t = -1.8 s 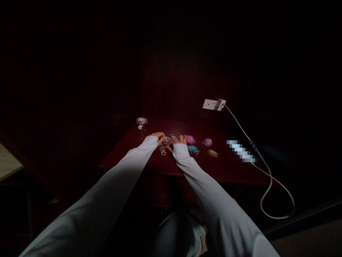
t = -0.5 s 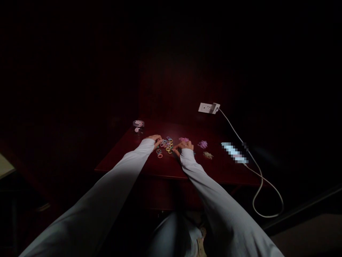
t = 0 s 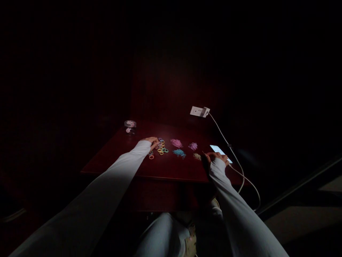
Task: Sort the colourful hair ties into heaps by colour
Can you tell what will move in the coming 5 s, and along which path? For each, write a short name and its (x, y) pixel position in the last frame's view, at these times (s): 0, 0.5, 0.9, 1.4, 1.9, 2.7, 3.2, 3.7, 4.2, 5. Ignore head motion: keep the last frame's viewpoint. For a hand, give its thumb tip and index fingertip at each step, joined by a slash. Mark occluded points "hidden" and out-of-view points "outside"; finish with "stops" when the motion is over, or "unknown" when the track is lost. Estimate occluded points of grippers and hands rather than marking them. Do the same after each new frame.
yellow hair tie: hidden hidden hidden hidden (163, 148) (199, 155) (197, 156) hidden hidden hidden
right hand: (206, 152)/(206, 156) (200, 154)/(201, 155) (171, 149)/(171, 149) (164, 147)/(163, 150) (165, 147)/(164, 151) (202, 154)/(202, 156) (202, 155)/(203, 156) (172, 151)/(173, 150) (164, 149)/(165, 149) (165, 149)/(166, 149)

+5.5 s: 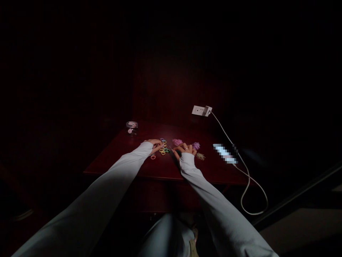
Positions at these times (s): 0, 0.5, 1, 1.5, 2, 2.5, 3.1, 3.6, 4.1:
yellow hair tie: (173, 149) (204, 153) (201, 154) (204, 153) (205, 153) (203, 154) hidden hidden hidden
yellow hair tie: hidden hidden hidden hidden hidden hidden hidden (164, 147) (171, 150)
right hand: (173, 149)/(173, 150) (205, 153)/(205, 155) (203, 154)/(204, 155) (205, 152)/(205, 153) (206, 153)/(205, 155) (205, 153)/(204, 155) (172, 151)/(173, 149) (166, 148)/(167, 148) (172, 149)/(172, 150)

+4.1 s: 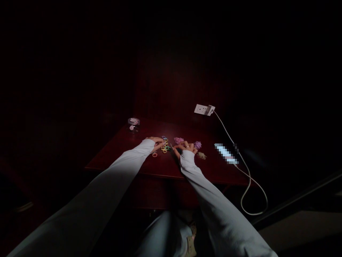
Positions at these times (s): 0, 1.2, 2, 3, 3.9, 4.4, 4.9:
yellow hair tie: (173, 148) (204, 155) hidden hidden hidden hidden hidden
left hand: (165, 143)/(163, 147) (164, 142)/(161, 146) (155, 137)/(152, 142) (157, 139)/(152, 144) (157, 140)/(153, 144) (157, 141)/(155, 144) (159, 143)/(158, 145)
right hand: (174, 147)/(174, 148) (209, 152)/(208, 156) (155, 151)/(155, 150) (155, 149)/(157, 146) (154, 152)/(157, 150) (155, 150)/(157, 151) (161, 143)/(162, 146)

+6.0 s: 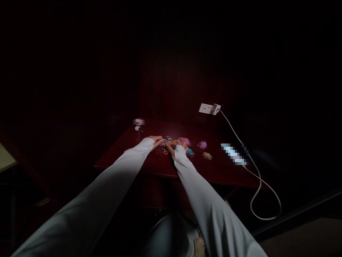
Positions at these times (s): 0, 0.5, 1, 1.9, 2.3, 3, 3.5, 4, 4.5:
yellow hair tie: (167, 144) (206, 149) (209, 155) hidden hidden hidden hidden hidden hidden
yellow hair tie: hidden hidden hidden hidden hidden hidden (170, 146) (209, 156) (209, 157)
right hand: (166, 142)/(167, 146) (206, 147)/(205, 149) (214, 152)/(215, 155) (197, 153)/(195, 153) (169, 148)/(169, 146) (166, 147)/(166, 145) (170, 147)/(171, 147) (211, 155)/(211, 158) (211, 157)/(212, 159)

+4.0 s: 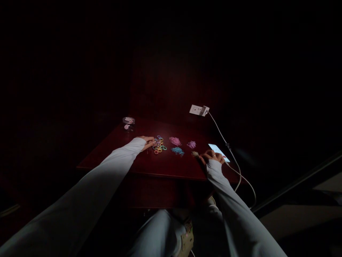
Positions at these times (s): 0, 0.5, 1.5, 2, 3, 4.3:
left hand: (155, 142)/(152, 145) (155, 142)/(152, 146) (154, 142)/(151, 145) (151, 135)/(147, 141) (152, 138)/(148, 143) (150, 140)/(148, 143)
right hand: (199, 154)/(199, 157) (200, 155)/(200, 158) (198, 155)/(198, 157) (154, 155)/(157, 153) (149, 153)/(151, 152) (149, 155)/(150, 153)

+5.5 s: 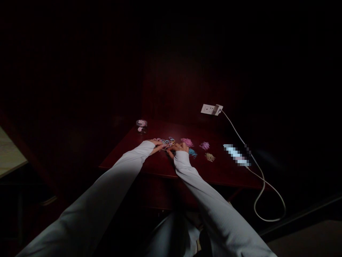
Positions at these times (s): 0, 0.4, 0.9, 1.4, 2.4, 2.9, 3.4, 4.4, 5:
yellow hair tie: hidden hidden hidden (169, 148) (213, 158) hidden hidden hidden hidden
left hand: (162, 146)/(162, 148) (163, 145)/(164, 147) (164, 145)/(162, 149) (164, 145)/(162, 149) (153, 137)/(152, 138) (159, 144)/(154, 144) (157, 142)/(155, 144) (153, 137)/(152, 138) (152, 140)/(155, 142)
right hand: (168, 150)/(167, 150) (171, 147)/(170, 147) (169, 148)/(167, 150) (171, 147)/(170, 150) (215, 156)/(215, 158) (190, 151)/(190, 152) (163, 147)/(161, 145) (160, 149)/(159, 146) (161, 148)/(159, 147)

